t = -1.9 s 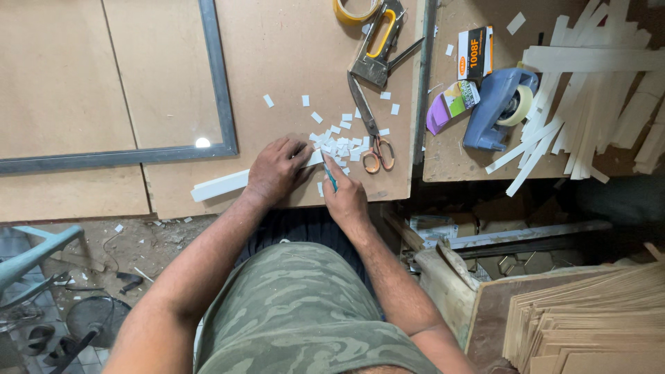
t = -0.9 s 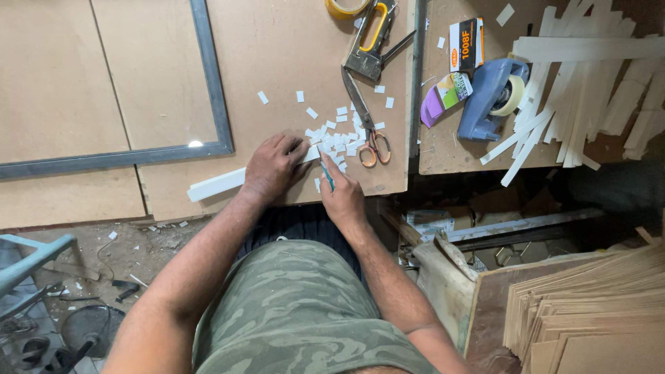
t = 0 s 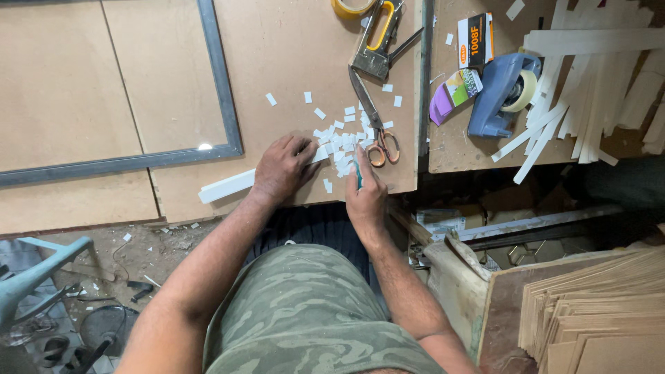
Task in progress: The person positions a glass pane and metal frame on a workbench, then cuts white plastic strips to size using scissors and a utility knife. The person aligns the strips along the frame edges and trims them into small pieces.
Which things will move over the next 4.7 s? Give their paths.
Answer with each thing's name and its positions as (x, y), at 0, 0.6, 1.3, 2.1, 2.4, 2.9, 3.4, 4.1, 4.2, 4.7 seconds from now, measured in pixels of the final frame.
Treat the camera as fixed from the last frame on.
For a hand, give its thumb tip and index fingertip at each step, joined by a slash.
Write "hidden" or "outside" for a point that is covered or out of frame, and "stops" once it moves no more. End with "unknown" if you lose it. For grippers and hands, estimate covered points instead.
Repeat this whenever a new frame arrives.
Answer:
teal utility knife with red end: (359, 178) (337, 176) (347, 182) (343, 193) (346, 185) (339, 179) (350, 197) (345, 179) (348, 180) (337, 181)
right hand: (348, 171)/(352, 147) (332, 174)/(332, 149) (344, 176)/(348, 154) (335, 188)/(335, 165) (343, 179)/(346, 156) (334, 177)/(335, 150) (341, 190)/(344, 167) (341, 173)/(342, 148) (340, 171)/(342, 146) (333, 178)/(330, 152)

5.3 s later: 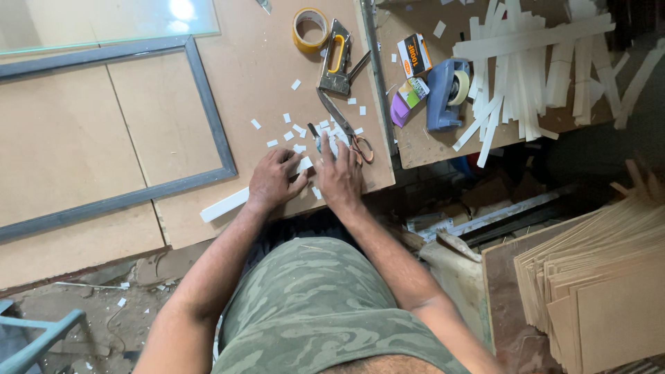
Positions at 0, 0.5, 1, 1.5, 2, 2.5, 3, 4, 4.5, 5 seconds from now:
bundle of white plastic strips: (247, 195) (248, 193) (260, 185) (260, 190) (254, 202) (225, 198) (220, 220) (180, 205) (279, 136) (293, 109)
teal utility knife with red end: (321, 151) (316, 157) (316, 157) (316, 157) (317, 156) (233, 54) stops
copper-handled scissors: (345, 126) (345, 126) (344, 126) (345, 129) (279, 39) stops
pile of small white offcuts: (331, 138) (331, 138) (331, 138) (331, 138) (331, 138) (331, 138) (364, 141) hidden hidden hidden
left hand: (305, 172)/(300, 154) (289, 178)/(281, 162) (262, 188)/(256, 174) (266, 200)/(253, 187) (262, 209)/(246, 189) (239, 207)/(227, 199) (234, 228)/(225, 219) (201, 204)/(203, 201) (298, 147)/(285, 136) (240, 211)/(231, 205)
right hand: (321, 163)/(324, 136) (308, 168)/(296, 158) (340, 146)/(352, 126) (340, 141)/(349, 131) (306, 168)/(317, 141) (252, 148)/(258, 105) (328, 127)/(369, 104) (393, 187)/(420, 183) (290, 192)/(290, 179) (305, 143)/(324, 131)

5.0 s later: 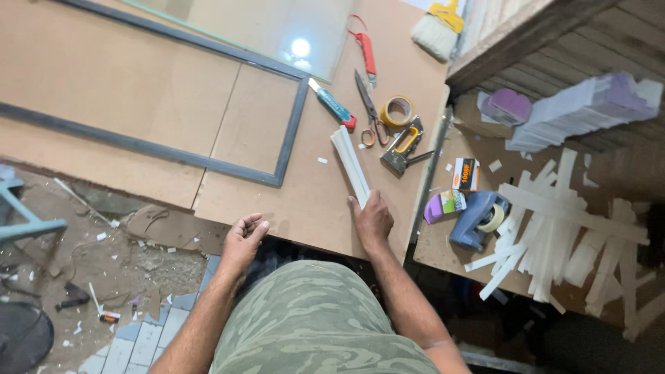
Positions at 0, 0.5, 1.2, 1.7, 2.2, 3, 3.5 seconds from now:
bundle of white plastic strips: (353, 168) (329, 174) stops
teal utility knife with red end: (334, 105) (334, 105) (334, 105) (334, 105) (334, 105) (383, 73) (427, 197)
copper-handled scissors: (370, 109) (370, 109) (370, 109) (371, 113) (407, 148) (482, 183) (482, 183)
metal staple gun with yellow grip: (404, 146) (404, 148) (479, 164) stops
yellow tape roll: (397, 112) (397, 112) (397, 112) (439, 127) (453, 137) stops
red cutter knife: (368, 56) (368, 56) (368, 56) (368, 56) (368, 56) (382, 71) (429, 201)
left hand: (268, 221)/(263, 213) (199, 173)/(198, 164) (253, 152)/(254, 144) (391, 138)/(390, 112) (380, 125)/(387, 110) (403, 64)/(405, 52) (372, 161)/(368, 149)
right hand: (348, 199)/(368, 198) (359, 150)/(401, 151) (464, 155)/(488, 159) (435, 130)/(443, 123) (407, 127)/(424, 115) (456, 150)/(464, 144) (425, 192)/(442, 181)

